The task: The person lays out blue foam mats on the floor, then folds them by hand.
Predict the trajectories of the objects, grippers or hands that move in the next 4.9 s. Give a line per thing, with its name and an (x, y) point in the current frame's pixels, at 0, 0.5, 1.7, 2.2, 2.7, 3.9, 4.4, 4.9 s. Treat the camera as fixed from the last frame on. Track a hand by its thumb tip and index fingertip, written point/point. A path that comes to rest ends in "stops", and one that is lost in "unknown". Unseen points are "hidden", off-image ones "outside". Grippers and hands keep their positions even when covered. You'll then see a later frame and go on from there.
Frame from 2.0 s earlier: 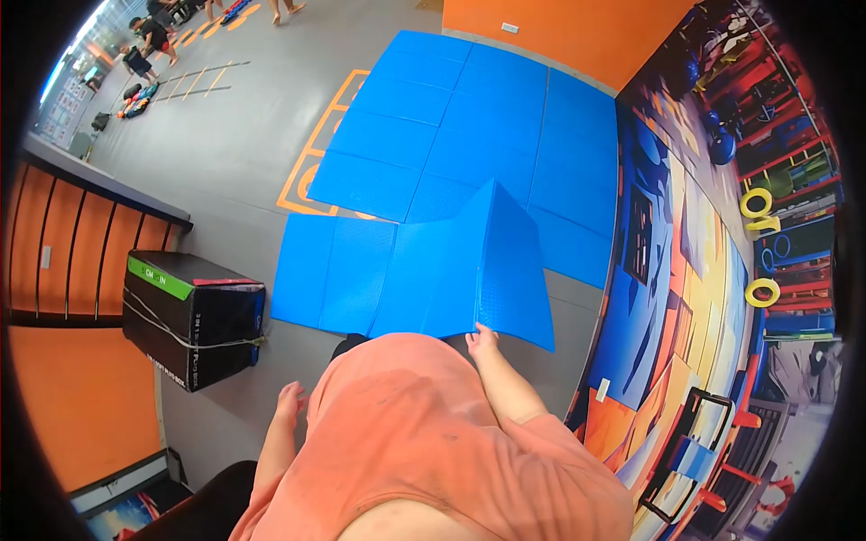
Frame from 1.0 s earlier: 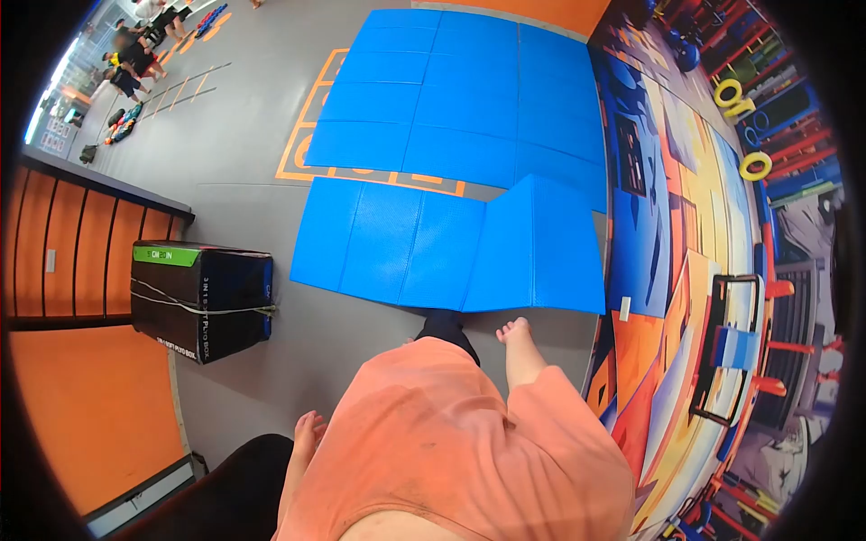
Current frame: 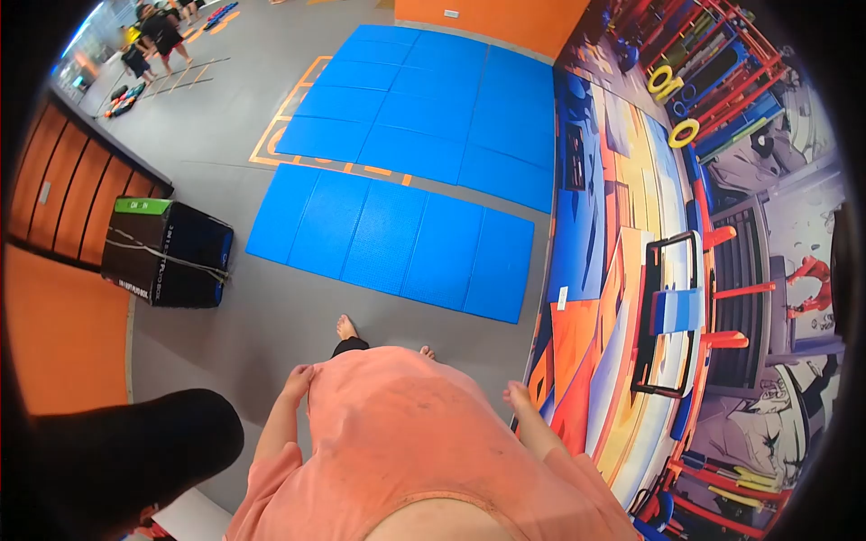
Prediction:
blue folding foam mat: hidden hidden (396, 534) (396, 534) (396, 534) (396, 534) (399, 536) outside
left hand: (313, 366)/(313, 367) (291, 387)/(291, 388) (320, 451)/(318, 446) (343, 521)/(348, 515) (388, 533)/(394, 528) outside/(383, 535) (375, 533)/(375, 523) outside
right hand: (508, 382)/(505, 383) (448, 371)/(446, 365) (295, 540)/(300, 539) outside outside outside outside outside

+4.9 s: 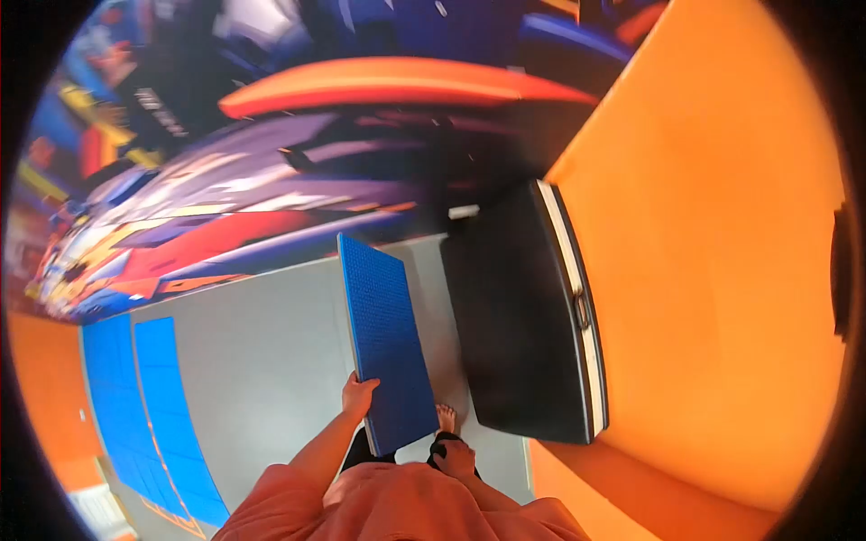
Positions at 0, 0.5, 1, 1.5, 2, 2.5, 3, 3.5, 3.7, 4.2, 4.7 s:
blue folding foam mat: (387, 345) (245, 429) outside outside (230, 529) (173, 491) (160, 481) (130, 472) (129, 469) (99, 435) (78, 438)
left hand: (375, 380)/(366, 373) (268, 529)/(262, 507) outside outside outside (193, 538)/(202, 522) (170, 521)/(175, 512) (143, 509)/(149, 503) (138, 503)/(142, 500) (107, 473)/(113, 472) outside
right hand: (437, 454)/(446, 442) (398, 486)/(423, 439) outside outside/(302, 534) (209, 526)/(205, 504) (140, 489)/(125, 465) (111, 454)/(120, 435) (94, 453)/(107, 453) (98, 446)/(102, 442) (90, 432)/(90, 430) (60, 356)/(62, 352)

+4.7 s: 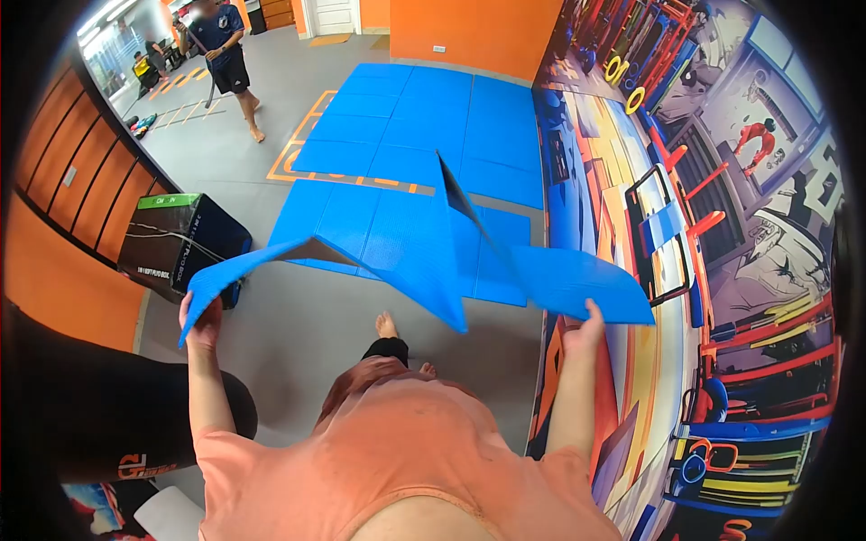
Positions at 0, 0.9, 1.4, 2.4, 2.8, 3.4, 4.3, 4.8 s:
blue folding foam mat: (440, 264) (462, 318) (497, 324) (327, 249) (326, 242) (357, 271) (380, 326) (374, 353)
left hand: (191, 294)/(199, 284) (323, 319)/(332, 329) (357, 314)/(372, 327) (222, 232)/(226, 234) (216, 251)/(219, 251) (290, 350)/(294, 356) (304, 459)/(305, 462) (279, 489)/(279, 487)
right hand: (587, 299)/(588, 292) (659, 272)/(649, 257) (721, 294)/(704, 266) (640, 240)/(637, 236) (582, 272)/(576, 266) (456, 303)/(448, 302) (465, 346)/(461, 355) (485, 415)/(478, 414)

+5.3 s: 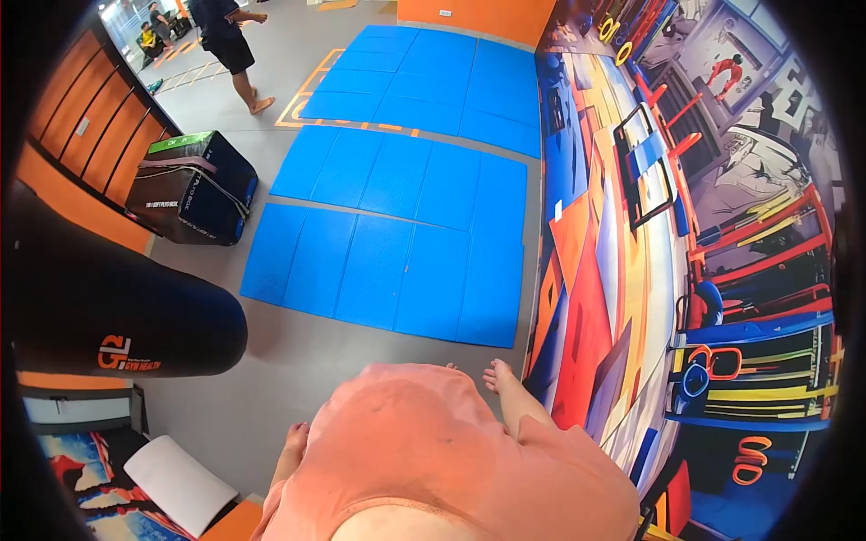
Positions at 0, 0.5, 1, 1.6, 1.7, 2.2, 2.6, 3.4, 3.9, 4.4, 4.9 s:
left hand: (307, 421)/(304, 420) (362, 405)/(357, 405) (355, 416)/(349, 418) (295, 319)/(294, 320) (292, 320)/(291, 323) (293, 321)/(292, 319) (310, 320)/(301, 307) (349, 301)/(329, 281) (356, 287)/(338, 267) (353, 286)/(336, 266) (361, 261)/(346, 249)
right hand: (494, 358)/(490, 361) (515, 348)/(512, 349) (488, 366)/(486, 365) (451, 343)/(456, 343) (441, 339)/(445, 339) (446, 353)/(448, 353) (444, 313)/(457, 313) (416, 302)/(442, 289) (423, 289)/(447, 276) (421, 286)/(445, 274) (430, 277)/(446, 271)

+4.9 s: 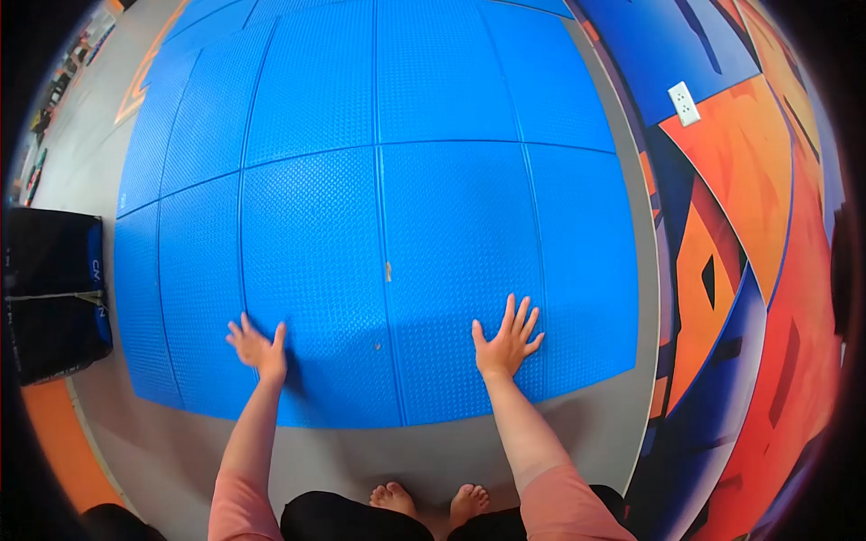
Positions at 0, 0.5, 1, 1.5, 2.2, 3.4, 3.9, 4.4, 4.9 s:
blue folding foam mat: (315, 287) (316, 284) (309, 260) (307, 251) (315, 266) (311, 263) (311, 274) (310, 320) (312, 327)
left hand: (288, 329)/(242, 315) (278, 309)/(242, 307) (273, 311)/(246, 303) (279, 303)/(252, 293) unknown
right hand: (477, 322)/(516, 296) (477, 324)/(513, 294) (480, 320)/(516, 290) (481, 324)/(512, 297) (477, 309)/(510, 288) (482, 319)/(513, 292) (480, 325)/(512, 295) (550, 374)/(566, 377) (528, 404)/(511, 386)

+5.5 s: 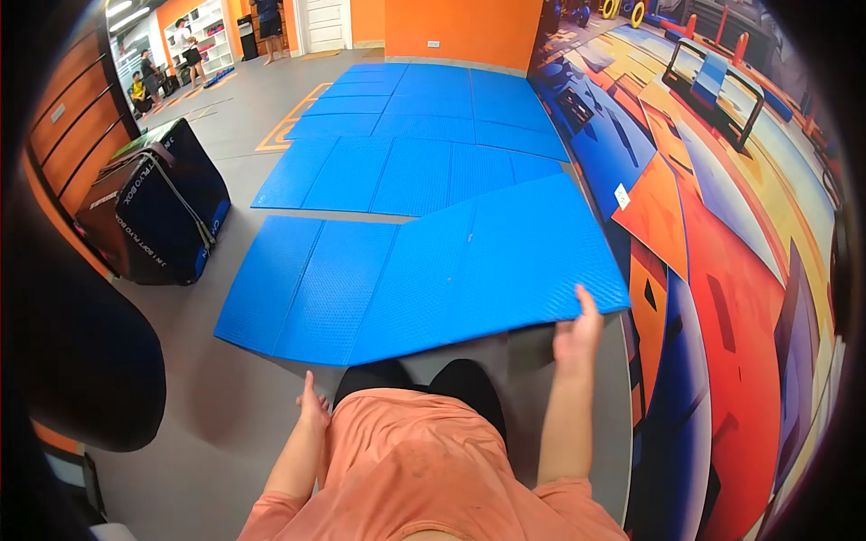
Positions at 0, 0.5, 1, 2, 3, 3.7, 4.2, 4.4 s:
blue folding foam mat: (417, 281) (473, 325) (431, 334) (473, 329) (439, 343) (436, 333) (459, 293) (472, 234)
left hand: (310, 370)/(301, 388) (321, 372)/(325, 376) (339, 387)/(331, 377) (353, 396)/(348, 384) (374, 407)/(387, 401) (383, 360)/(390, 357) (380, 394)/(370, 332) (377, 360)/(373, 307)
right hand: (579, 286)/(581, 275) (593, 299)/(602, 287) (464, 429)/(469, 401) (575, 371)/(565, 357) (459, 426)/(458, 407) (497, 381)/(496, 375) (543, 400)/(562, 360) (543, 378)/(550, 345)

